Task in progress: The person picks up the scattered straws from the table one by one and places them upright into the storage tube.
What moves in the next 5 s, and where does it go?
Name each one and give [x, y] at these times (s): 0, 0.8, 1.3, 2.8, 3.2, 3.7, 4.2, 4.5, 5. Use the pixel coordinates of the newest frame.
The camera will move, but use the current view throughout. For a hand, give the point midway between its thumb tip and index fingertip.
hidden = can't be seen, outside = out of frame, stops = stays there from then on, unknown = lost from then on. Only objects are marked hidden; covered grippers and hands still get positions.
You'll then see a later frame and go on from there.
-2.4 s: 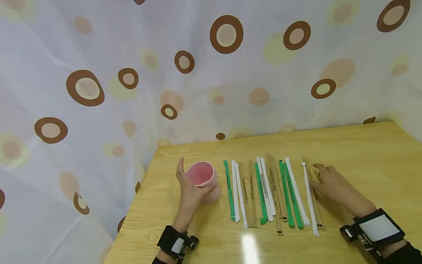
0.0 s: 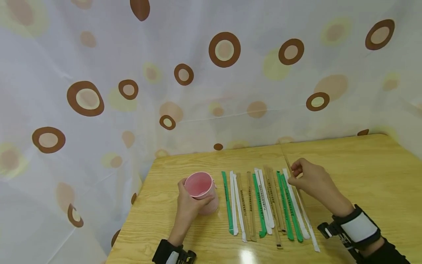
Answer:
brown paper-wrapped straw: [294, 183] [234, 162] [205, 169] [183, 187] stops
white paper-wrapped straw: [306, 216] [306, 216] [306, 216] [306, 216] [306, 216] [306, 216] [307, 212] [308, 210] [306, 197]
right hand: [291, 173] [239, 163] [211, 171] [214, 165] [279, 167] [297, 191] unknown

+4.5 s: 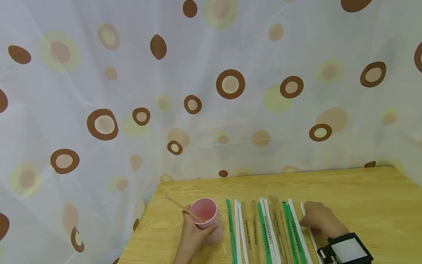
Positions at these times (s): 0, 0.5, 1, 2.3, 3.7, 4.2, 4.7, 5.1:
white paper-wrapped straw: [312, 236] [307, 220] [297, 209] [285, 190] [219, 197] [198, 201] [189, 209] [187, 212]
right hand: [305, 217] [301, 202] [295, 191] [286, 178] [224, 190] [200, 199] [195, 208] [198, 210]

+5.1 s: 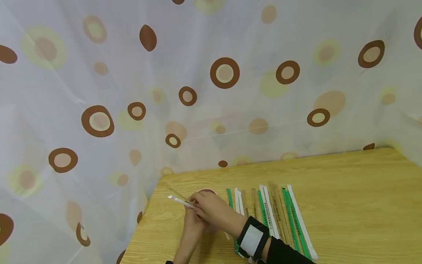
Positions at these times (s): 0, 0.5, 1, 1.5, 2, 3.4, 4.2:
white paper-wrapped straw: [301, 220] [301, 220] [301, 220] [301, 220] [298, 220] [287, 195] [286, 183]
right hand: [198, 201] [241, 186] [297, 203] [301, 207] [299, 210] [289, 188] [288, 180]

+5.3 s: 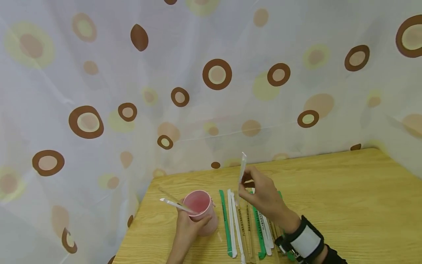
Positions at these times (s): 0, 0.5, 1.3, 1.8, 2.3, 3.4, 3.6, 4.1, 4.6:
white paper-wrapped straw: [241, 176] [185, 193] [180, 203] [182, 208] stops
green paper-wrapped straw: [280, 195] [280, 195] [280, 195] [280, 195] [280, 195] [280, 195] [286, 224] [285, 220] [283, 215]
right hand: [243, 179] [194, 198] [193, 206] [194, 204] [233, 182] [286, 210] [286, 211] [286, 211] [286, 206]

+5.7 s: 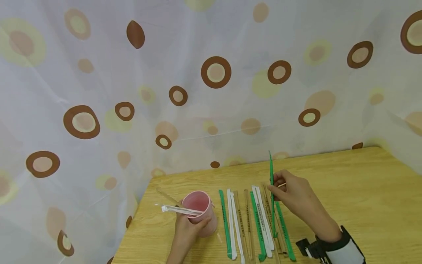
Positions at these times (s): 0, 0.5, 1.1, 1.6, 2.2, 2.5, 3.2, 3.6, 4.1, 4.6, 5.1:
green paper-wrapped straw: [272, 194] [270, 181] [234, 175] [194, 180] [183, 203] [183, 208] stops
green paper-wrapped straw: [284, 227] [284, 227] [284, 227] [284, 227] [284, 227] [284, 227] [284, 227] [284, 227] [284, 219] [283, 216] [284, 213]
right hand: [271, 182] [270, 175] [235, 173] [201, 177] [193, 203] [196, 201] [261, 189] [283, 209] [283, 209] [282, 208] [281, 203]

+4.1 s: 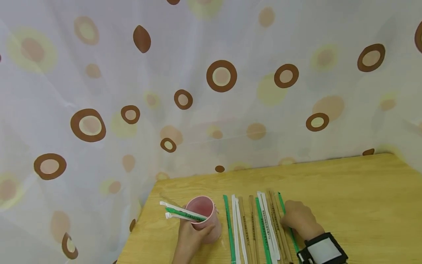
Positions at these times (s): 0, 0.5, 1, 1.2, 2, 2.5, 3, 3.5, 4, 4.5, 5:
green paper-wrapped straw: [290, 228] [289, 225] [290, 222] [287, 216] [276, 189] [274, 190] [251, 190] [201, 185] [184, 214] stops
right hand: [289, 217] [288, 216] [287, 210] [285, 202] [277, 183] [275, 184] [253, 187] [207, 186] [200, 210] [209, 200] [262, 196]

